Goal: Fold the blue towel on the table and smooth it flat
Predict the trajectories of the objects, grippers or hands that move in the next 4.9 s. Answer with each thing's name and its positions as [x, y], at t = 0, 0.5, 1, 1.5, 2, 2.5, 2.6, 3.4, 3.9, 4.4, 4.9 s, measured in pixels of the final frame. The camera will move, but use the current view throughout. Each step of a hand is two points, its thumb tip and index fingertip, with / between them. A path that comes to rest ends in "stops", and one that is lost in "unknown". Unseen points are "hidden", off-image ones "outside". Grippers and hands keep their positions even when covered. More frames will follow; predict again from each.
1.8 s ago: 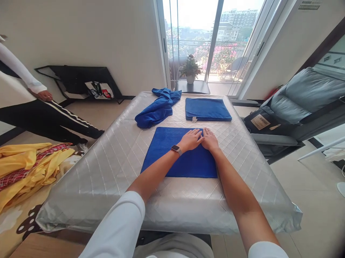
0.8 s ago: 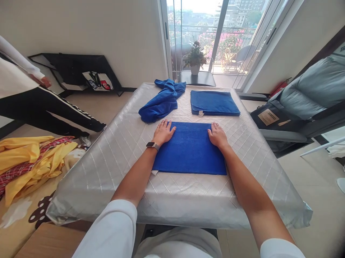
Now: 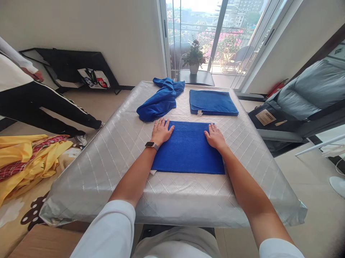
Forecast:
left hand: [173, 126]/[168, 119] [199, 135]/[196, 127] [201, 134]/[197, 126] [169, 127]/[163, 121] [170, 127]/[163, 121] [163, 123]/[162, 120] [162, 124]/[162, 120] [160, 124]/[162, 120] [161, 123]/[161, 119] [211, 137]/[209, 129] [195, 129]/[191, 122]

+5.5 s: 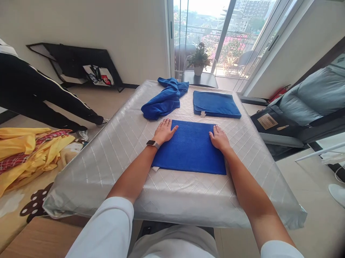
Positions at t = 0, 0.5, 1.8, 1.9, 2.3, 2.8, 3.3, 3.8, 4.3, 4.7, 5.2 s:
left hand: [178, 126]/[172, 120] [177, 126]/[171, 120] [194, 135]/[189, 127] [188, 132]/[183, 124] [173, 125]/[168, 120] [158, 117]/[161, 114] [162, 118]/[164, 118] [165, 121]/[165, 120] [164, 122]/[164, 120] [165, 121]/[165, 117] unknown
right hand: [210, 132]/[214, 126] [209, 133]/[213, 127] [205, 135]/[211, 128] [206, 135]/[211, 129] [206, 135]/[211, 129] [212, 132]/[212, 127] [214, 131]/[214, 126] [216, 125]/[217, 125] [217, 124]/[217, 123] [219, 123]/[216, 122] [214, 123]/[215, 122]

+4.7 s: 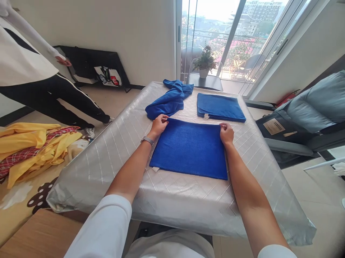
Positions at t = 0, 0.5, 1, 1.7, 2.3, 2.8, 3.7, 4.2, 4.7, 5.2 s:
right hand: [222, 126]/[219, 125] [217, 126]/[219, 125] [218, 126]/[220, 124] [219, 124]/[219, 123] [221, 124]/[221, 122] [220, 123]/[219, 122] [221, 124]/[218, 124] [220, 124]/[218, 124] [210, 126]/[212, 122] [212, 130]/[217, 124]

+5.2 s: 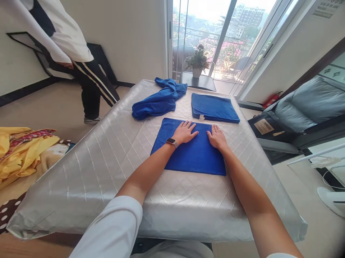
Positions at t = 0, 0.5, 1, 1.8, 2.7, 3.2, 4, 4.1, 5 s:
left hand: [199, 133]/[195, 124] [206, 132]/[200, 125] [177, 126]/[169, 119] [174, 126]/[166, 120] [192, 130]/[185, 124] [167, 129]/[159, 123] [166, 129]/[159, 124] [169, 129]/[164, 123] [174, 123]/[167, 118]
right hand: [208, 132]/[213, 126] [208, 131]/[212, 126] [208, 131]/[212, 126] [206, 139]/[211, 132] [206, 138]/[210, 131] [207, 137]/[210, 131] [208, 131]/[212, 126] stops

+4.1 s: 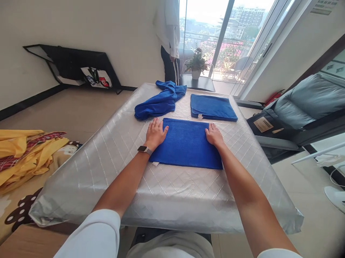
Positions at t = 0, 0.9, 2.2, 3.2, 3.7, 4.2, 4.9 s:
left hand: [168, 128]/[164, 122] [174, 123]/[167, 118] [213, 138]/[211, 130] [171, 140]/[162, 132] [170, 141]/[162, 133] [170, 141]/[162, 132] [209, 149]/[204, 139]
right hand: [206, 129]/[210, 124] [206, 129]/[209, 124] [206, 142]/[209, 133] [205, 139]/[210, 132] [207, 139]/[210, 132] [208, 151]/[212, 143] [208, 151]/[211, 142]

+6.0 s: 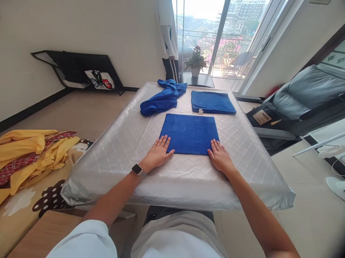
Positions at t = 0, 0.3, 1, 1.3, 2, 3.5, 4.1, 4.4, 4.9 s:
left hand: [173, 151]/[170, 138] [182, 154]/[177, 143] [190, 150]/[189, 139] [169, 149]/[164, 138] [169, 150]/[163, 139] [176, 130]/[168, 123] [175, 130]/[167, 124] [173, 127]/[166, 122] [208, 126]/[202, 120]
right hand: [208, 150]/[210, 141] [208, 150]/[210, 142] [209, 151]/[210, 142] [209, 151]/[210, 141] [207, 135]/[210, 129] [207, 136]/[210, 130] [208, 123]/[210, 118] stops

